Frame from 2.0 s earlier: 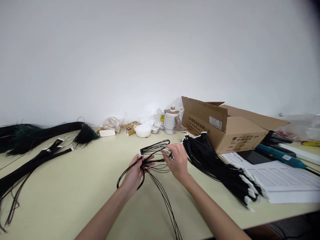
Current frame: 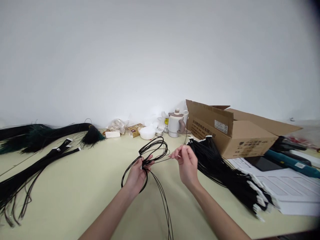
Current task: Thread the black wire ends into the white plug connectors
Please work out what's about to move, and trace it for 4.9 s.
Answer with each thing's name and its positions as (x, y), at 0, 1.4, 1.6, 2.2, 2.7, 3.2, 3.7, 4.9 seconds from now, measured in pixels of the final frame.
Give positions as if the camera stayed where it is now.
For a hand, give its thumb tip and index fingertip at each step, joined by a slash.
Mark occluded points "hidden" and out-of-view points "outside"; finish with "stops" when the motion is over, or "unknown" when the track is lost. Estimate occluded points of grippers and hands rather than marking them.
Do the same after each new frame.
left hand: (143, 158)/(144, 160) (149, 160)/(152, 160) stops
right hand: (184, 147)/(179, 151) (162, 167)/(162, 168) stops

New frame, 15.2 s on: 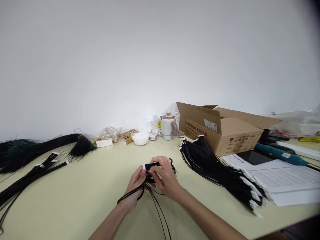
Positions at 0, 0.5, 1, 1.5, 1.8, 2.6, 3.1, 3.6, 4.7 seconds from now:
black wire harness with white connectors: (149, 177) (150, 177) (149, 177) (149, 177) (149, 178) (150, 179) (150, 180) (143, 177) (140, 177)
left hand: (147, 169)/(151, 171) (148, 169)/(151, 174) (147, 170)/(151, 174) (148, 169)/(152, 172) (147, 169)/(150, 174) (148, 170)/(151, 174) (147, 172)/(152, 175) (142, 172)/(143, 173) (138, 169)/(139, 173)
right hand: (154, 172)/(152, 173) (154, 171)/(152, 173) (154, 172)/(152, 174) (154, 172)/(152, 175) (154, 172)/(152, 175) (154, 172)/(153, 177) (152, 174)/(150, 178) (161, 163)/(161, 155) (146, 185)/(142, 185)

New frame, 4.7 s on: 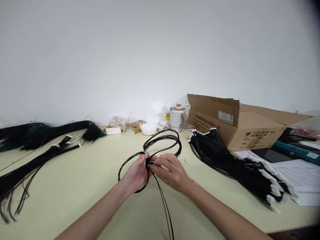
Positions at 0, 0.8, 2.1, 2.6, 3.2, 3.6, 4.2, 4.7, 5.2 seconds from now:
black wire harness with white connectors: (150, 161) (151, 163) (151, 160) (154, 164) (154, 164) (155, 165) stops
left hand: (147, 154)/(148, 157) (150, 156)/(151, 159) (150, 155)/(154, 154) (153, 158)/(158, 159) (152, 157)/(154, 165) (152, 158)/(155, 164) (153, 156)/(154, 166) (153, 157)/(156, 165) (154, 158)/(158, 165)
right hand: (155, 169)/(152, 167) (153, 173)/(152, 175) (162, 165)/(156, 161) (161, 161)/(159, 160) (159, 161)/(160, 162) (160, 160)/(157, 159) (162, 161)/(157, 160) (161, 162)/(157, 162) (163, 158)/(159, 158)

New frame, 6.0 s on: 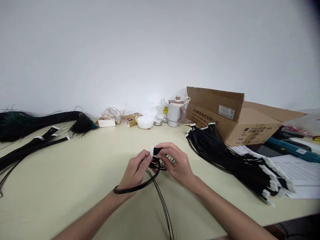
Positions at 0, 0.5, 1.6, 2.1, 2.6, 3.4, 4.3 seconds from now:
black wire harness with white connectors: (155, 164) (154, 164) (153, 164) (154, 164) (152, 165) (153, 165) (149, 157)
left hand: (152, 157)/(151, 164) (153, 155)/(152, 162) (151, 157)/(152, 162) (152, 157)/(153, 162) (152, 156)/(152, 162) (153, 153)/(158, 159) (145, 151)/(140, 148)
right hand: (163, 155)/(159, 157) (162, 156)/(158, 157) (162, 159)/(155, 158) (164, 159)/(155, 159) (161, 156)/(156, 157) (160, 159)/(152, 158) (167, 147)/(165, 136)

